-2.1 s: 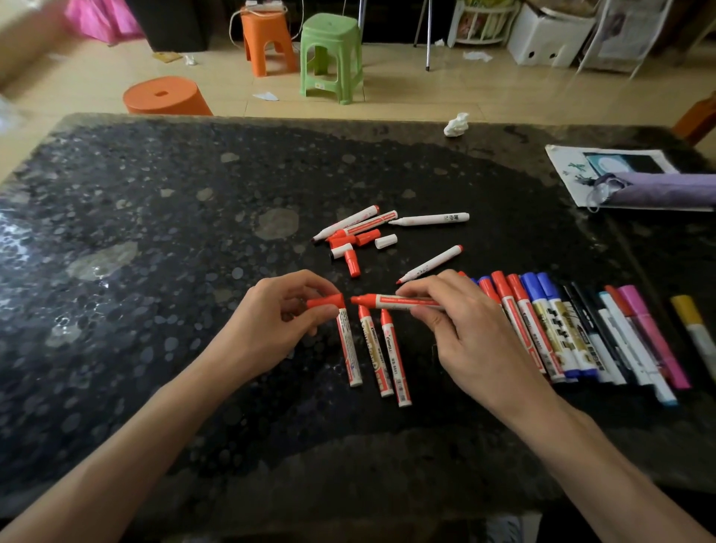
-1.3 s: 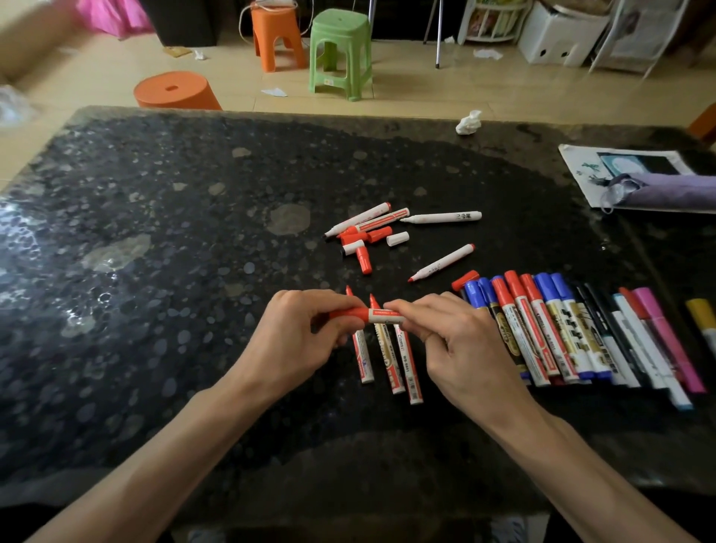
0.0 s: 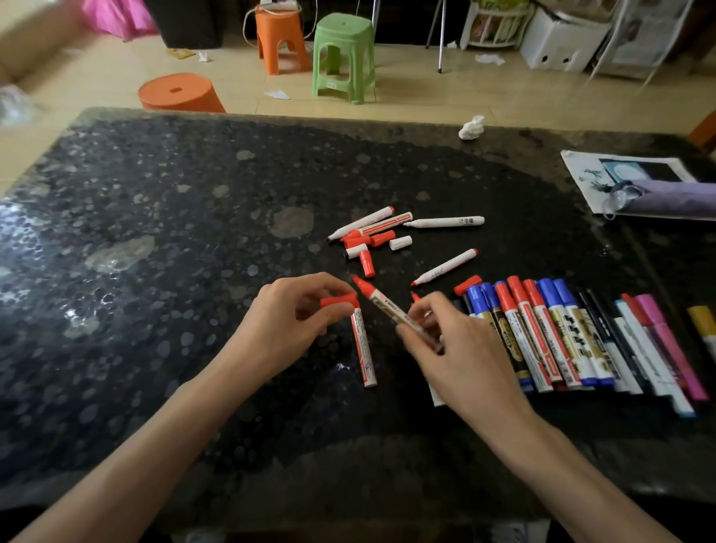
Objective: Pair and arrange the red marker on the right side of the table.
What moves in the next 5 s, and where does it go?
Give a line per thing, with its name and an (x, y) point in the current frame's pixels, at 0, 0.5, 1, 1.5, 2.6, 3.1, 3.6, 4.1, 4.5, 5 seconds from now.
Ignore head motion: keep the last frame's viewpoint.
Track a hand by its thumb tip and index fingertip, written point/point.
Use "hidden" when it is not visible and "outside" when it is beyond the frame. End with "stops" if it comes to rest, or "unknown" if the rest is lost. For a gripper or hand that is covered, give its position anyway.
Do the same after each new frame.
red marker with gold label: (396, 315) (404, 306) (398, 317) (429, 296) (427, 300) (411, 308) (400, 320) (437, 330) (518, 333) (497, 334)
red marker cap: (339, 300) (340, 300) (334, 304) (298, 320) (309, 339) stops
red marker cap: (367, 263) (367, 263) (367, 263) (367, 263) (339, 303) (340, 308) (352, 317) (413, 307) (504, 294) (479, 297)
left hand: (350, 306)/(356, 297) (351, 309)/(353, 298) (342, 314)/(350, 306) (297, 298)/(300, 295) (338, 314)/(345, 300) (338, 318)/(345, 305) (343, 319)/(362, 311) (373, 319)/(384, 283) (371, 313)/(387, 291) (351, 295)/(366, 285)
right hand: (397, 327)/(403, 318) (430, 309)/(411, 294) (411, 323)/(397, 311) (443, 302)/(435, 294) (445, 303)/(431, 288) (431, 311)/(408, 294) (422, 330)/(397, 302) (421, 324)/(425, 321) (498, 308)/(520, 295) (468, 294)/(475, 273)

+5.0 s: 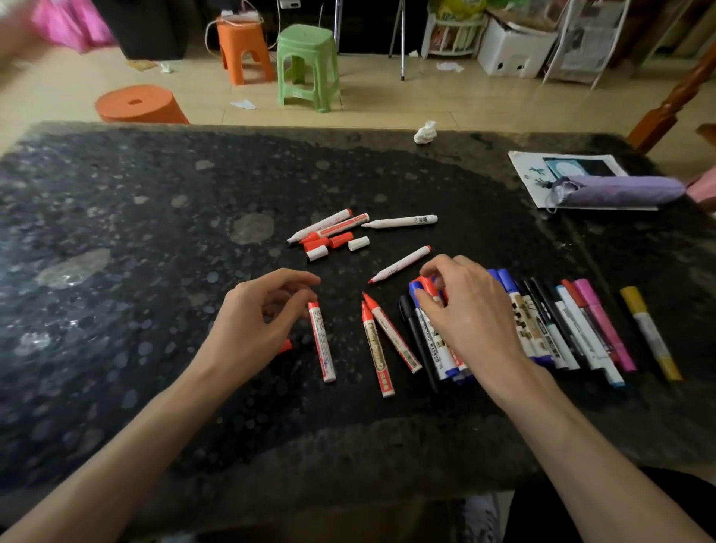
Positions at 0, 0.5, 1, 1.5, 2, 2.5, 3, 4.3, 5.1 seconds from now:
red marker with gold label: (444, 322) (437, 328) (429, 334) stops
red marker with white printed barrel: (320, 338) (320, 338) (336, 312) (388, 281) (385, 269) (352, 286) (355, 281) (354, 326) (463, 309)
red marker cap: (315, 244) (315, 244) (315, 244) (320, 250) (281, 299) (283, 297) (271, 283) (319, 315) (454, 284)
left hand: (304, 294)/(318, 283) (291, 294)/(306, 284) (294, 258)/(300, 251) (321, 250)/(309, 246) (281, 307)/(289, 294) (282, 311)/(288, 293) (282, 287)/(280, 290) (322, 322)/(336, 310) (303, 299)/(318, 287)
right hand: (417, 287)/(424, 267) (368, 309)/(375, 300) (323, 313)/(345, 319) (378, 283)/(396, 296) (395, 273)/(390, 264) (370, 286)/(355, 277) (376, 283)/(361, 273) (327, 329)/(332, 322) (447, 289)/(464, 274)

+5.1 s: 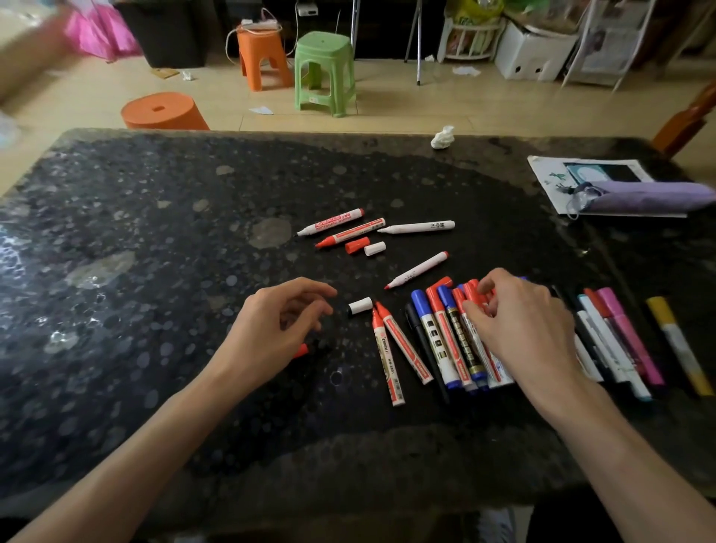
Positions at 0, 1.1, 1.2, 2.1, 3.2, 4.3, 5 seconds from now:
white marker with black lettering: (417, 227) (417, 227) (417, 227) (383, 301) (365, 325) (329, 283) (329, 283)
white marker with red tip: (417, 270) (417, 270) (417, 270) (417, 270) (417, 270) (417, 270) (364, 311)
white marker cap: (360, 306) (335, 280) (331, 272) (310, 312) (324, 323) (257, 272) (306, 309)
left hand: (321, 304)/(336, 293) (335, 287)/(337, 275) (334, 279)/(335, 267) (309, 323)/(314, 312) (318, 327)/(332, 312) (269, 274)/(267, 267) (317, 320)/(315, 306)
right hand: (466, 296)/(483, 282) (390, 265)/(387, 244) (410, 237)/(407, 212) (398, 305)/(380, 291) (381, 332)/(366, 303) (387, 256)/(366, 246) (376, 310)/(360, 301)

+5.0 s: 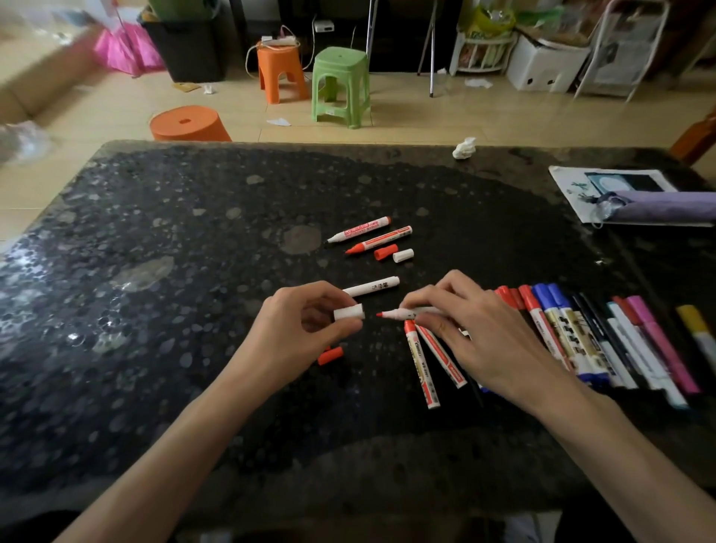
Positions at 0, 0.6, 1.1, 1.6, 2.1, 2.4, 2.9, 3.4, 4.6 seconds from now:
white marker with red tip: (416, 312) (409, 318) (414, 300) (375, 308) stops
white marker with red lettering: (358, 230) (358, 230) (358, 230) (358, 230) (336, 225) (434, 221) (406, 310) (392, 325) (415, 334)
white marker cap: (348, 312) (362, 317) (328, 302) (288, 272) (280, 268) (300, 277) (341, 309) (357, 325) (370, 309)
left hand: (358, 323)/(356, 309) (370, 323)/(371, 314) (335, 307)/(336, 300) (301, 279)/(299, 273) (293, 272)/(291, 267) (313, 280)/(311, 277) (347, 319)/(347, 306) (363, 334)/(364, 320) (357, 294)/(373, 307)
right hand: (416, 314)/(400, 305) (409, 328)/(396, 307) (424, 302)/(412, 292) (364, 257)/(357, 244) (333, 220)/(325, 220) (434, 221)/(427, 213) (411, 316)/(393, 296) (397, 326)/(383, 309) (438, 300)/(397, 330)

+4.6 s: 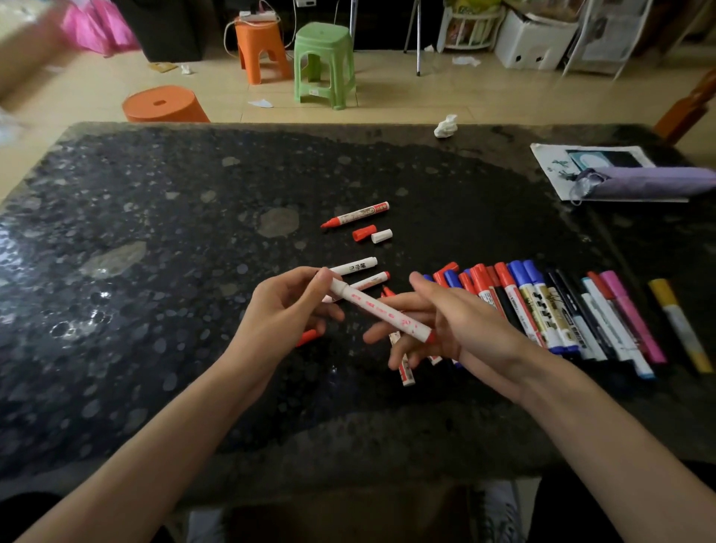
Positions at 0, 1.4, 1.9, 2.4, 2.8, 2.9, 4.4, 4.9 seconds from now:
red marker with gold and red label: (403, 360) (403, 360) (403, 360) (403, 360) (403, 360) (403, 360) (387, 290) (377, 298)
white marker with red lettering: (381, 310) (509, 316) stops
red marker cap: (446, 270) (446, 270) (441, 270) (417, 275) (342, 281) (332, 290) (323, 297) (333, 301)
white marker cap: (337, 287) hidden hidden hidden (495, 280) stops
left hand: (328, 273)/(345, 287) (306, 276)/(325, 269) (277, 264)/(297, 253) (287, 291)/(301, 287) (332, 289)/(335, 275) (328, 295)/(334, 293) (323, 304)/(326, 293) (333, 304)/(345, 296)
right hand: (408, 277)/(368, 308) (474, 272)/(476, 254) (442, 254)/(445, 253) (410, 262)/(418, 259) (352, 270)/(343, 263) (337, 283)/(333, 270) (393, 293)/(384, 283) (379, 300)/(365, 282)

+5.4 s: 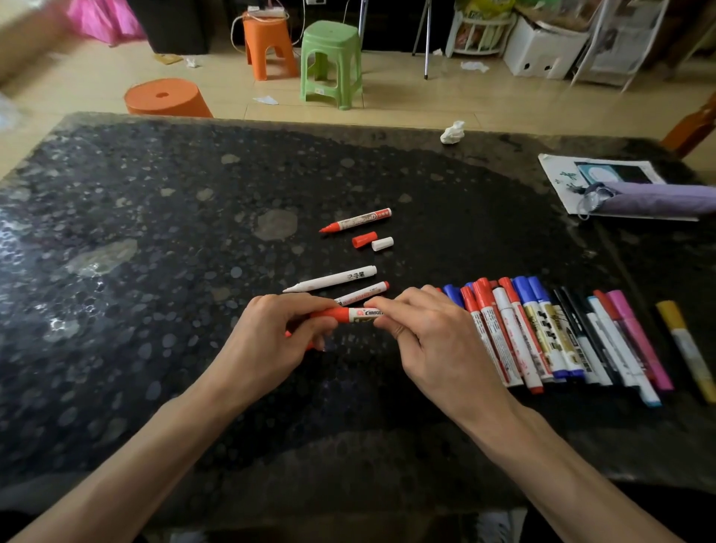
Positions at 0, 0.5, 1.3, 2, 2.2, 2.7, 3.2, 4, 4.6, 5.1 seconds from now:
red marker with red-striped barrel: (411, 347) (411, 347) (411, 347) (400, 336) (401, 318) (373, 305) (365, 311) (366, 320) (393, 322) (486, 336)
red marker with gold and red label: (376, 315) (377, 323) (492, 327) hidden hidden hidden hidden hidden hidden hidden
red marker cap: hidden hidden hidden (284, 337) (291, 339) (299, 306) (318, 316) (330, 318) (344, 305) (452, 295)
red marker cap: (331, 315) (337, 315) (468, 297) hidden hidden hidden hidden hidden hidden hidden
left hand: (329, 317)/(345, 308) (338, 321)/(353, 310) (334, 308)/(349, 295) (303, 338)/(290, 321) (293, 335)/(286, 326) (303, 309)/(299, 304) (322, 324)/(325, 311) (325, 316)/(339, 312) (341, 312)/(354, 291) (345, 315)/(356, 298)
right hand: (384, 317)/(370, 297) (367, 322)/(363, 313) (471, 306)/(483, 300) (396, 328)/(413, 325) (400, 316)/(413, 319) (384, 306)/(375, 298) (378, 312)/(366, 300) (378, 321)/(367, 299) (380, 323)/(376, 310) (462, 317)/(477, 306)

